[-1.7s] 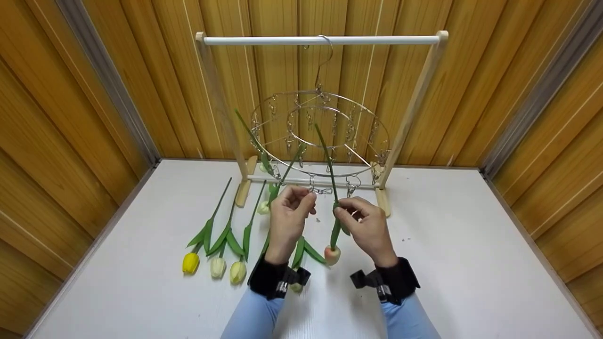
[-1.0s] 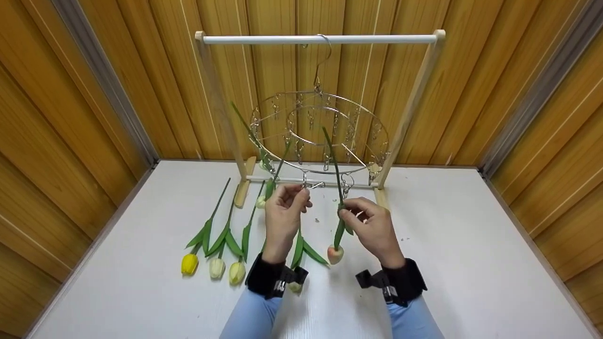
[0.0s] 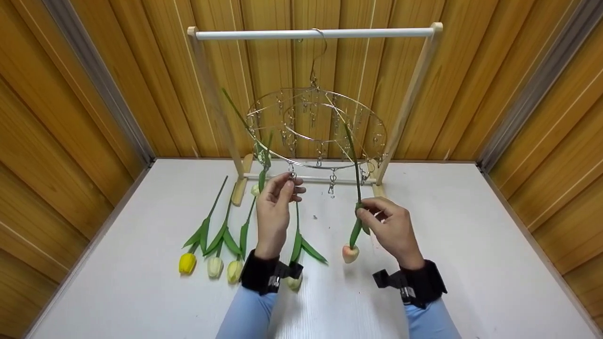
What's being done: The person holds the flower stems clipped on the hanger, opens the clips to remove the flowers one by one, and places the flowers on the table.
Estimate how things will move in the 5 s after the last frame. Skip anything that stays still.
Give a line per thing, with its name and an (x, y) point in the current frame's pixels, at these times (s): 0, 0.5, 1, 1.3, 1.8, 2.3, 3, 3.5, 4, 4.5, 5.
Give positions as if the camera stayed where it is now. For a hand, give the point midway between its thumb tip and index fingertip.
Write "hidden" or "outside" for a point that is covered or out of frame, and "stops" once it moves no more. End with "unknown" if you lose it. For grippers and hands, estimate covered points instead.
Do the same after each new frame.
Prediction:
pink tulip: (359, 207) (369, 205) (380, 202) (381, 203) (380, 208) (375, 213) (365, 221) (354, 226) (344, 231) (337, 234) (333, 233)
right hand: (363, 211) (371, 209) (383, 206) (383, 206) (383, 212) (379, 218) (369, 225) (358, 230) (348, 236) (341, 238) (338, 236)

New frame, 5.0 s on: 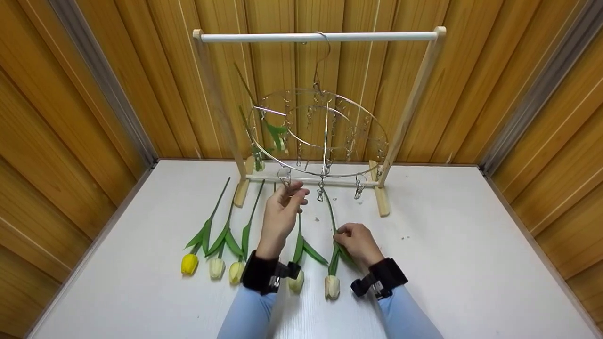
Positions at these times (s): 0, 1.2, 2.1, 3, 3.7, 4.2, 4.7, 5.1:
cream white tulip: (255, 151) (255, 151) (255, 151) (255, 151) (255, 151) (255, 151) (278, 193) (289, 199)
left hand: (308, 191) (305, 189) (294, 182) (318, 191) (304, 194) (280, 187) (293, 187) (306, 191)
right hand: (340, 239) (348, 232) (342, 214) (338, 193) (375, 182) (382, 175) (371, 183) (355, 195)

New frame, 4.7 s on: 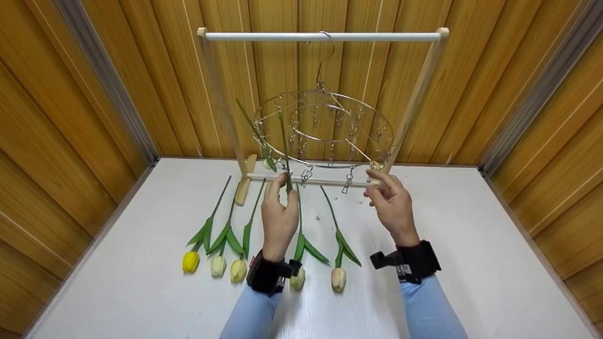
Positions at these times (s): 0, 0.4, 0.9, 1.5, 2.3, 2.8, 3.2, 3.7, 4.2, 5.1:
cream white tulip: (289, 188) (302, 193) (312, 199) (327, 203) (340, 200) (341, 200) stops
left hand: (296, 185) (308, 189) (320, 195) (330, 200) (323, 185) (323, 182) (326, 181) (324, 183) stops
right hand: (373, 182) (357, 194) (331, 206) (329, 210) (340, 208) (342, 208) stops

